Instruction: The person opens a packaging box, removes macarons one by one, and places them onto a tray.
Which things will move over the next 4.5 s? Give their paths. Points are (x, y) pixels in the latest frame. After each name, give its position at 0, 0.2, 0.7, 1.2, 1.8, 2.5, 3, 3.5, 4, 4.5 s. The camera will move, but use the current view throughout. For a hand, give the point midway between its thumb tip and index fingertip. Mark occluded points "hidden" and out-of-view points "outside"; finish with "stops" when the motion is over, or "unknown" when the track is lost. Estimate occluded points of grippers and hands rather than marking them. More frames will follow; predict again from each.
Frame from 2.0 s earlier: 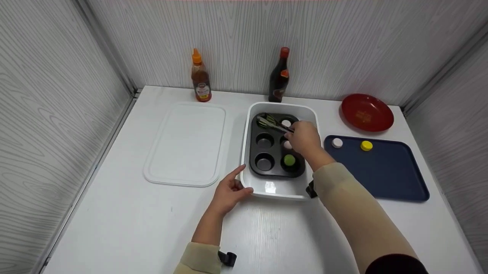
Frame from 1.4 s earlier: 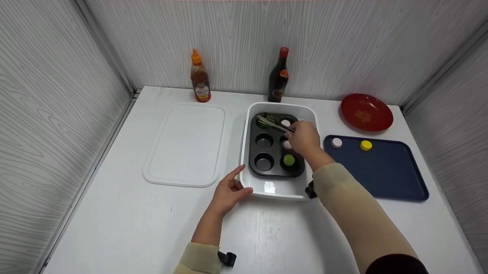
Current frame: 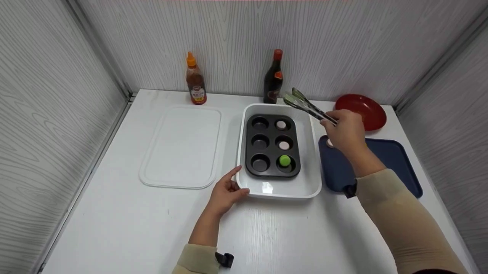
metal tongs: (310, 109) (322, 106) (364, 105) (396, 116) (415, 134) (411, 150) (408, 155) (407, 155) (402, 147) (386, 135)
green macaron: (293, 98) (305, 96) (345, 91) (379, 102) (400, 120) (397, 138) (392, 145) (389, 146) stops
right hand: (320, 115) (332, 113) (374, 113) (407, 127) (428, 145) (422, 159) (416, 164) (416, 164) (408, 156) (395, 145)

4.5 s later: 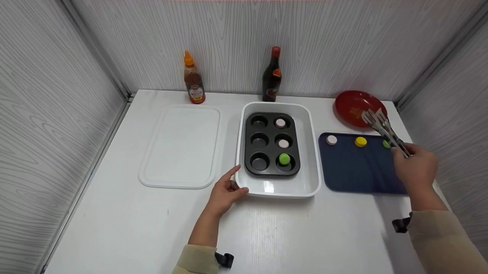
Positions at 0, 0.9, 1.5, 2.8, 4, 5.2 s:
metal tongs: (387, 132) (343, 114) (313, 112) (297, 125) (294, 126) (313, 117)
pale pink macaron: (280, 123) (280, 123) (280, 123) (280, 123) (281, 121) (296, 107)
right hand: (395, 142) (350, 121) (320, 119) (305, 129) (302, 131) (323, 123)

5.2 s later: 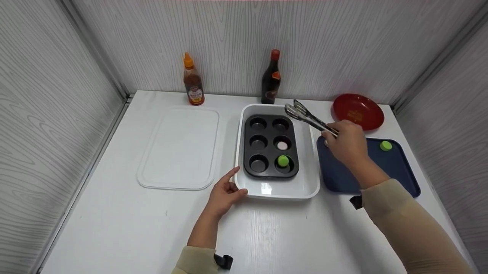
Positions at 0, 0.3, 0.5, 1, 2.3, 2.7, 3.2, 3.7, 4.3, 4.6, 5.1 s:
metal tongs: (312, 119) (333, 115) (346, 115) (366, 135) (360, 188) (361, 193) (361, 193) (356, 180) (330, 157) (316, 150) (305, 151)
pale pink macaron: (295, 110) (315, 102) (327, 104) (346, 118) (339, 171) (338, 176) stops
right hand: (321, 126) (342, 122) (355, 123) (376, 145) (370, 198) (370, 203) (371, 202) (364, 190) (340, 167) (326, 159) (315, 156)

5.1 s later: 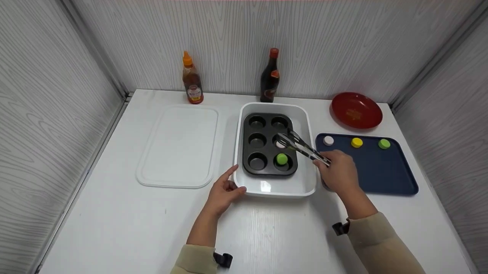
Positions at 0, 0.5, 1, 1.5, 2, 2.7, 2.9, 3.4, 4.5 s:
metal tongs: (303, 148) (300, 149) (297, 147) (296, 147) (299, 145) (322, 143) (337, 145) (374, 156) (388, 190)
pale pink macaron: (281, 144) (281, 144) (281, 142) (280, 140) (283, 138) (304, 127) (319, 126) (357, 135) (371, 171)
right hand: (314, 154) (310, 154) (305, 152) (305, 153) (308, 151) (332, 152) (347, 154) (383, 168) (399, 200)

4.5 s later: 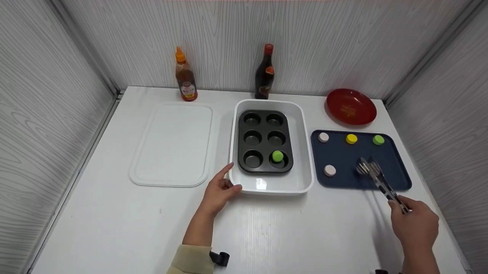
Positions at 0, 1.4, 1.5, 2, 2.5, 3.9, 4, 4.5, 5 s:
metal tongs: (383, 186) (364, 168) (360, 164) (331, 161) (311, 165) (298, 168) (298, 168) (299, 168) (305, 166)
right hand: (393, 196) (373, 180) (369, 176) (342, 172) (322, 175) (308, 175) (308, 175) (309, 175) (314, 173)

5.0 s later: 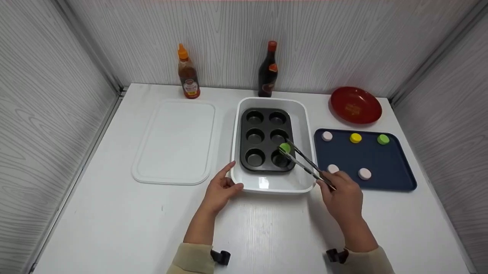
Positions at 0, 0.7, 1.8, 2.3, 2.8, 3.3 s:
metal tongs: (307, 165) (322, 161) (411, 171) (422, 184) (419, 195) (418, 196)
green macaron: (284, 148) (298, 141) (389, 144) (400, 159) (399, 171) (400, 174)
right hand: (316, 173) (332, 171) (421, 187) (432, 196) (429, 205) (431, 206)

